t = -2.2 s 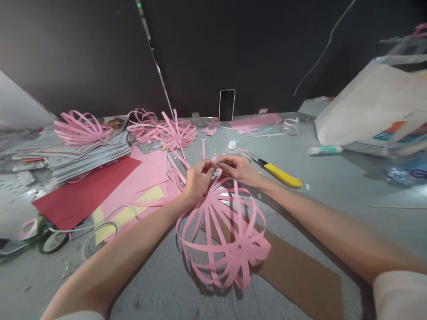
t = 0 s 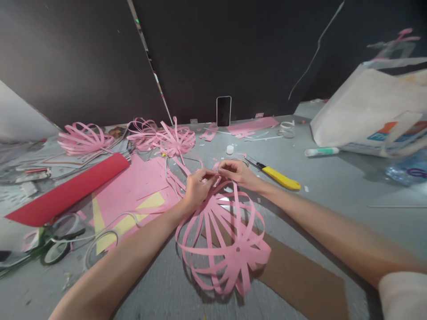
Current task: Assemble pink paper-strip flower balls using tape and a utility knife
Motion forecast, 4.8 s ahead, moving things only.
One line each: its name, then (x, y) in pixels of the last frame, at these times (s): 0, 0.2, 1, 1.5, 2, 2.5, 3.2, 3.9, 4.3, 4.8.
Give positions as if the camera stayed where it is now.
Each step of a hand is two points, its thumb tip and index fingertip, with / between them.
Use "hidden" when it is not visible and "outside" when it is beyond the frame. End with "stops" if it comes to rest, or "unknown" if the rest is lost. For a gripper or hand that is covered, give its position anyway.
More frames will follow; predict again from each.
left hand: (218, 175)/(217, 176) (219, 175)/(216, 177) (219, 172)/(218, 176) (218, 173)/(218, 176) (216, 170)/(216, 173) (215, 169)/(214, 171) (215, 169)/(214, 166) (217, 171)/(218, 173) stops
right hand: (218, 171)/(220, 176) (218, 170)/(220, 174) (217, 169)/(219, 172) (217, 169)/(219, 172) (218, 167)/(220, 170) (222, 165)/(220, 169) (234, 166)/(224, 176) (217, 167)/(223, 175) stops

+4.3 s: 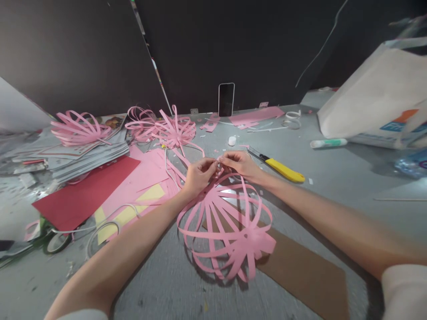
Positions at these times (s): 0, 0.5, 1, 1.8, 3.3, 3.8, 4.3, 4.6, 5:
pink paper-strip flower ball: (226, 227) (227, 226) (226, 227) (226, 227) (222, 233) (222, 234) (220, 233) (225, 232) (222, 235)
right hand: (219, 158)/(224, 168) (219, 161)/(220, 160) (223, 163)/(222, 162) (225, 166)/(221, 166) (221, 167)/(220, 166) (221, 167)/(218, 166) (223, 167)/(216, 166) stops

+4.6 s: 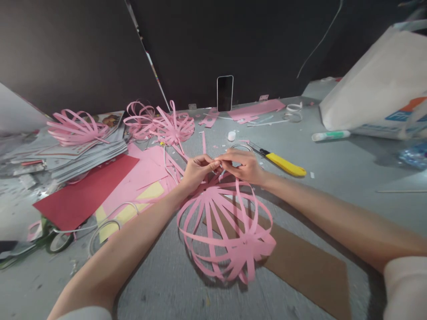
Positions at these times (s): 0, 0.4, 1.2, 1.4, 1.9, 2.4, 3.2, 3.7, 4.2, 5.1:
left hand: (220, 162)/(216, 167) (218, 160)/(215, 166) (217, 157)/(216, 157) (216, 157)/(216, 158) (217, 157)/(216, 158) (214, 155)/(213, 157) (221, 160)/(219, 162) stops
right hand: (223, 162)/(215, 163) (223, 163)/(213, 163) (219, 153)/(219, 149) (222, 150)/(218, 148) (229, 143)/(226, 139) (219, 159)/(214, 153) (219, 156)/(220, 157) stops

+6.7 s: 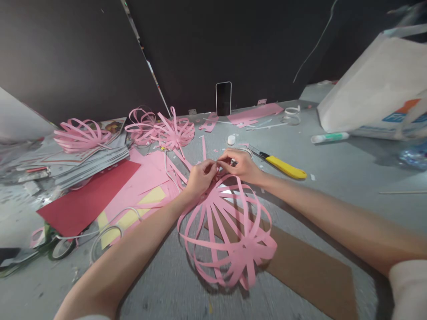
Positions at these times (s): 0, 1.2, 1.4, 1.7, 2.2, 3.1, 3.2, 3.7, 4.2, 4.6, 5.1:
right hand: (218, 163)/(220, 165) (218, 162)/(220, 165) (219, 162)/(219, 165) (218, 163)/(219, 165) (218, 162)/(220, 165) (218, 163)/(220, 165) (218, 163)/(220, 165) (220, 158)/(222, 162) (222, 154)/(225, 159) (226, 150)/(225, 150) (220, 158)/(224, 164)

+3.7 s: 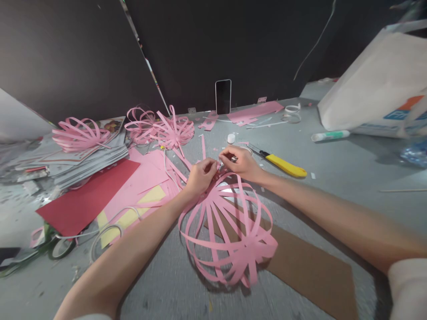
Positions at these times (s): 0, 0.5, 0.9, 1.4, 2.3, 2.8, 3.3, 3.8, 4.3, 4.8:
pink paper-strip flower ball: (227, 228) (225, 228) (226, 227) (227, 229) (226, 229) (227, 228) (228, 230) (228, 229) (226, 231) (221, 236)
left hand: (218, 163)/(218, 170) (218, 162)/(218, 170) (218, 160)/(219, 166) (218, 161)/(218, 161) (216, 158)/(215, 159) (215, 157)/(215, 157) (217, 159)/(215, 168) (219, 161)/(217, 166) (219, 161)/(216, 167) (216, 159)/(214, 164)
right hand: (219, 157)/(222, 160) (222, 153)/(225, 158) (226, 149)/(224, 149) (219, 157)/(224, 163) (216, 162)/(217, 164) (220, 158)/(219, 157) (221, 165)/(219, 166) (220, 164)/(217, 163) (232, 177)/(252, 185) (266, 263)/(265, 229)

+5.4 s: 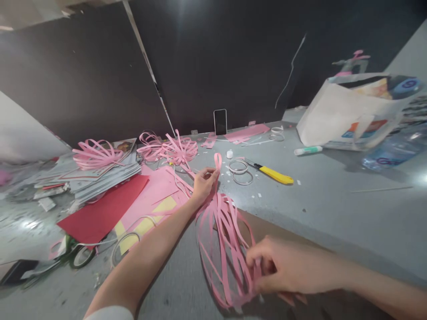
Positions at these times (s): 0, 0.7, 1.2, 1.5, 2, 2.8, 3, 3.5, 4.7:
pink paper-strip flower ball: (227, 249) (222, 244) (227, 219) (226, 217) (231, 218) (229, 219) (229, 219) (229, 219) (229, 222)
left hand: (220, 170)/(217, 174) (219, 170)/(217, 174) (212, 157)/(210, 163) (225, 162)/(223, 168) (249, 191)/(246, 195) (251, 200)/(247, 207) (252, 200)/(247, 207) (249, 201)/(247, 209) (254, 213)/(240, 219)
right hand: (257, 296)/(262, 293) (240, 289)/(249, 280) (249, 208)/(256, 213) (252, 202)/(253, 207) (251, 201)/(254, 206) (250, 205)/(254, 209) (250, 205)/(254, 210) (251, 206)/(253, 211) (247, 210)/(252, 216)

